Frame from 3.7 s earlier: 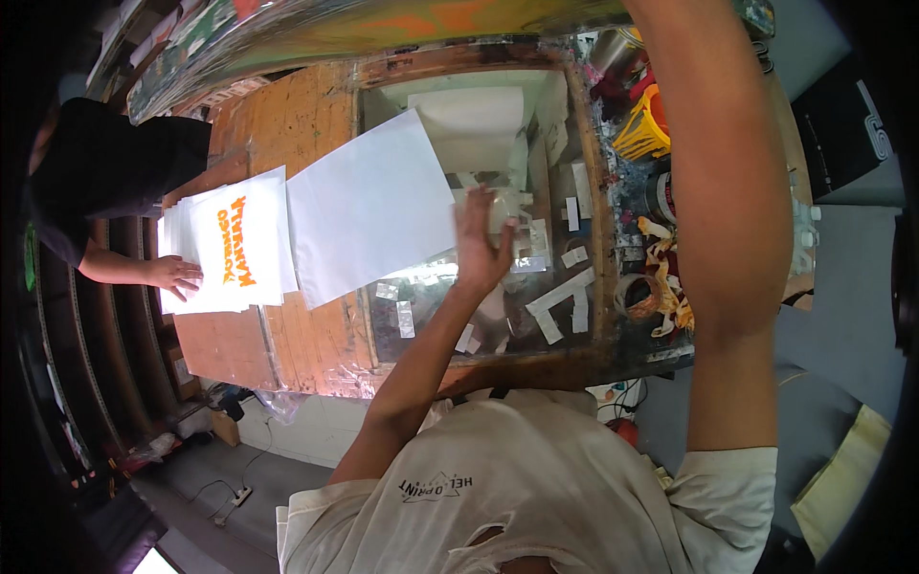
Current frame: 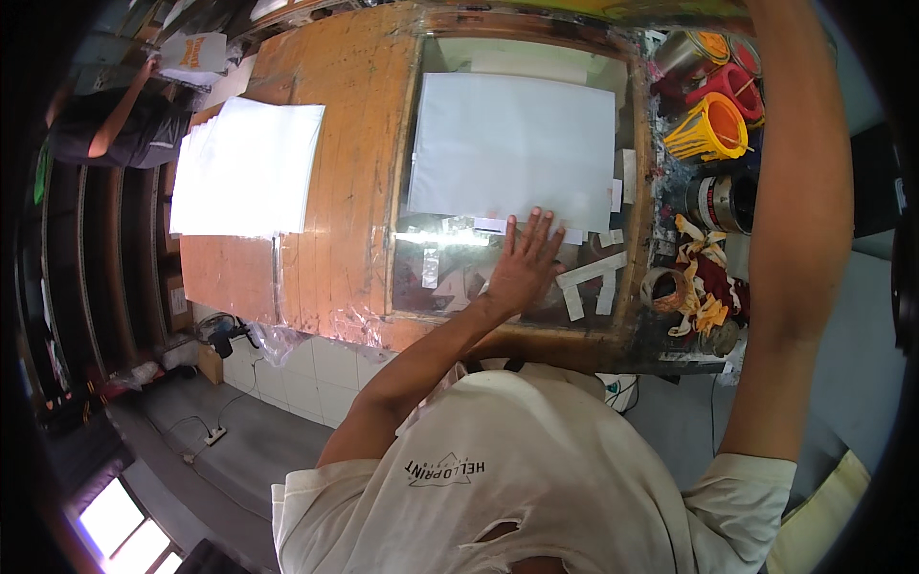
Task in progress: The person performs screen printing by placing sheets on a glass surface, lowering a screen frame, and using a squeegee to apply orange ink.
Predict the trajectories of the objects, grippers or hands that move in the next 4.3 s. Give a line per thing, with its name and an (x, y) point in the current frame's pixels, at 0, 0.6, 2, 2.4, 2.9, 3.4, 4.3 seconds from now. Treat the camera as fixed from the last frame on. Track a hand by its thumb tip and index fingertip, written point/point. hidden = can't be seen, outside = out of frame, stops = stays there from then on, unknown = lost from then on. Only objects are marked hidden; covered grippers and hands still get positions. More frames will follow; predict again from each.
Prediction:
screen printing frame with orange ink: hidden (521, 134) (509, 127) (511, 111) outside outside outside
wooden squeegee: hidden (527, 206) (521, 99) (538, 205) outside outside outside
white sheet: (513, 151) hidden hidden hidden (516, 148) (383, 128) (179, 53)
left hand: (561, 269)/(562, 230) (461, 249)/(476, 253) (471, 255)/(467, 266) (451, 235)/(465, 223) (434, 157)/(413, 158) (291, 141)/(277, 142) (250, 220)/(241, 216)

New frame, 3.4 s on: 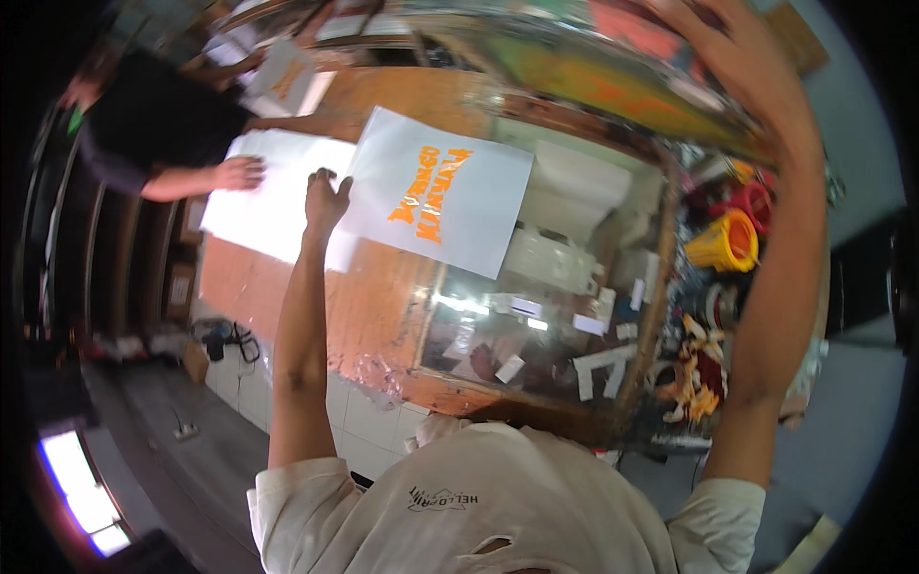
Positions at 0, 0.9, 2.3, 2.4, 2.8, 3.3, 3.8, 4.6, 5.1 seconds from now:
screen printing frame with orange ink: (603, 75) (612, 92) (601, 103) (599, 100) (583, 94) (576, 92) (586, 77) (601, 67) (593, 79)
wooden squeegee: (655, 54) (690, 29) (697, 58) (698, 67) (705, 84) (687, 72) (661, 26) (670, 15) (659, 17)
white sheet: (438, 191) (264, 51) stops
white sheet: hidden hidden hidden hidden hidden hidden hidden (421, 221) (445, 222)
stack of white sheets: (280, 198) (280, 198) (315, 199) (317, 198) (327, 201) (301, 187) (268, 190) (323, 200) (325, 193)
left hand: (350, 179)/(336, 177) (289, 243)/(280, 235) (303, 217)/(263, 210) (296, 218)/(257, 209) (289, 215)/(271, 207) (257, 191)/(249, 177) (206, 187)/(198, 170) (280, 215)/(251, 197) (470, 269)/(450, 237)
right hand: (645, 4)/(671, 24) (707, 31)/(717, 23) (708, 56)/(712, 44) (713, 66)/(716, 52) (713, 83)/(712, 67) (694, 71)/(701, 56) (667, 23)/(684, 19) (669, 14)/(692, 14) (673, 18)/(696, 13)

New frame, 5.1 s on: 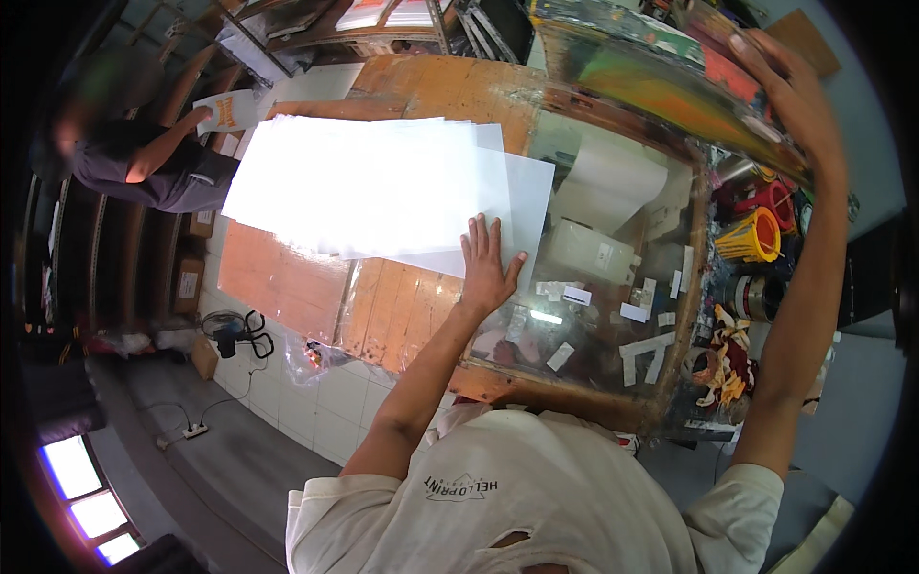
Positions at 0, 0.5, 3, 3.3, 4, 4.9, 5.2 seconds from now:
screen printing frame with orange ink: (661, 83) (692, 101) hidden (693, 141) (611, 217) (607, 210) (604, 214)
wooden squeegee: (721, 36) hidden hidden hidden (604, 292) (634, 133) (627, 152)
white sheet: (488, 212) (503, 205) (596, 235) (608, 233) hidden hidden hidden
left hand: (518, 259)/(497, 227) (537, 248)/(523, 218) (608, 342)/(614, 308) (610, 336)/(611, 302) (539, 311)/(547, 318) (541, 321)/(547, 330) (548, 322)/(548, 328)
right hand: (739, 42)/(747, 35) (727, 34)/(739, 66) unknown

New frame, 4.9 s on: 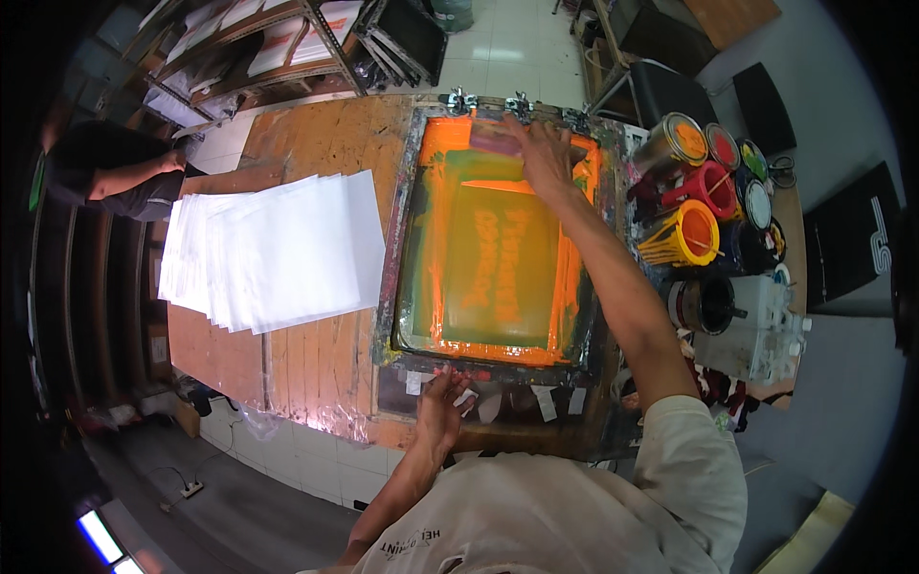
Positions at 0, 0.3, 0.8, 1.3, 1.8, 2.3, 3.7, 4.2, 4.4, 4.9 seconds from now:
screen printing frame with orange ink: (495, 240) (491, 247) (494, 265) (480, 198) (508, 124) (484, 130) hidden hidden hidden (529, 168)
wooden squeegee: (524, 142) (516, 166) (511, 350) (495, 136) hidden hidden hidden hidden hidden hidden
white sheet: hidden hidden hidden (497, 266) (302, 254) (226, 102) stops
white sheet: hidden hidden hidden hidden hidden (342, 261) (502, 272) (506, 271) (506, 271) (497, 271)
left hand: (443, 368)/(452, 374) (446, 371)/(450, 375) (442, 367)/(448, 366) (421, 250)/(398, 254) (250, 256)/(232, 256) (381, 281)/(379, 273) (529, 359)/(523, 325) (531, 361)/(523, 326) (532, 362)/(525, 327) (533, 368)/(524, 334)
right hand: (529, 150)/(509, 112) (521, 171)/(493, 136) (494, 360)/(486, 313) (522, 90)/(586, 124) outside/(576, 30) outside unknown

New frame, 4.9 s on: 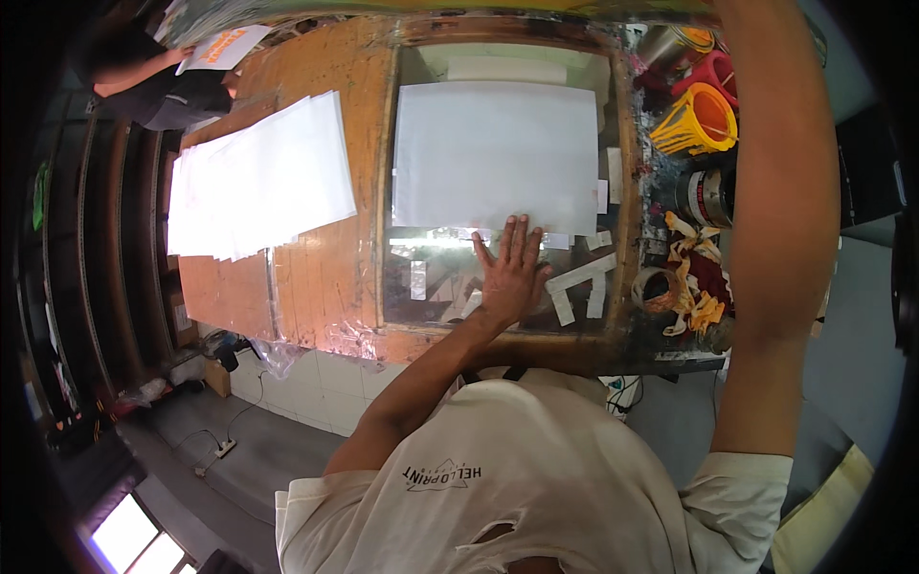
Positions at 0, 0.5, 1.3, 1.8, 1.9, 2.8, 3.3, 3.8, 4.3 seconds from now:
screen printing frame with orange ink: (488, 6) (494, 140) (499, 133) (492, 135) (493, 133) (470, 28) outside outside outside
wooden squeegee: hidden (512, 214) (509, 96) (500, 64) (503, 93) outside outside outside outside
white sheet: (495, 156) hidden hidden hidden hidden (505, 167) (350, 170) (135, 101) (135, 101)
left hand: (547, 269)/(535, 231) (414, 275)/(450, 259) (445, 263)/(460, 272) (450, 268)/(460, 278) (451, 266)/(459, 276) (425, 162)/(402, 170) (257, 201)/(244, 201) outside (391, 218)/(362, 204)
right hand: outside (509, 226)/(481, 175) (510, 104)/(484, 63) (501, 69)/(474, 41) (508, 101)/(471, 70) outside outside outside outside

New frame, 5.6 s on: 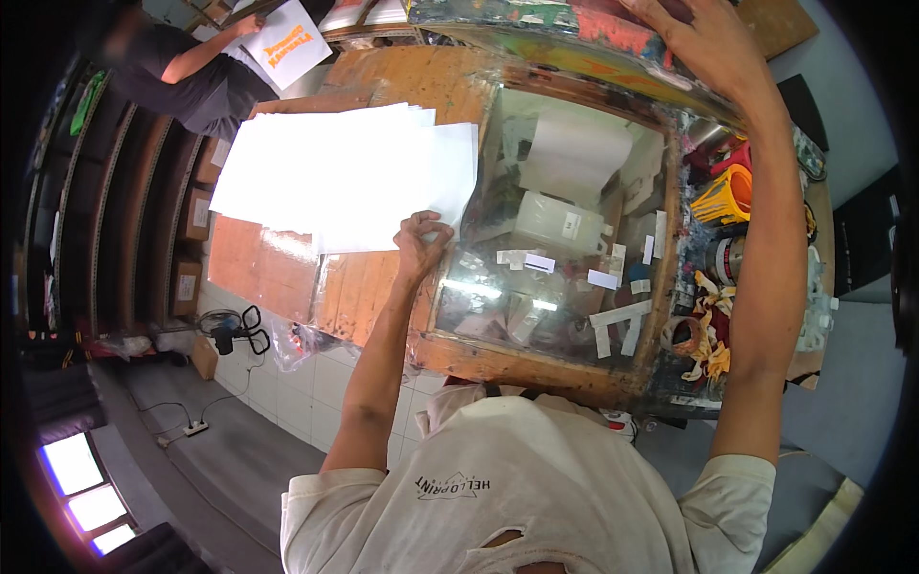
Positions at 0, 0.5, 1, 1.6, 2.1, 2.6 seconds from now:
screen printing frame with orange ink: (589, 43) (584, 44) (585, 44) (589, 40) (585, 35) (618, 47)
white sheet: (438, 187) (436, 184) (435, 181) (438, 188) (436, 208) (508, 191)
white sheet: (424, 184) (412, 185) (414, 182) (415, 184) (410, 154) (471, 160)
left hand: (449, 232)/(445, 232) (448, 228)/(440, 227) (439, 220)/(433, 213) (442, 235)/(442, 233) (426, 188)/(428, 186) (548, 230)/(543, 200)

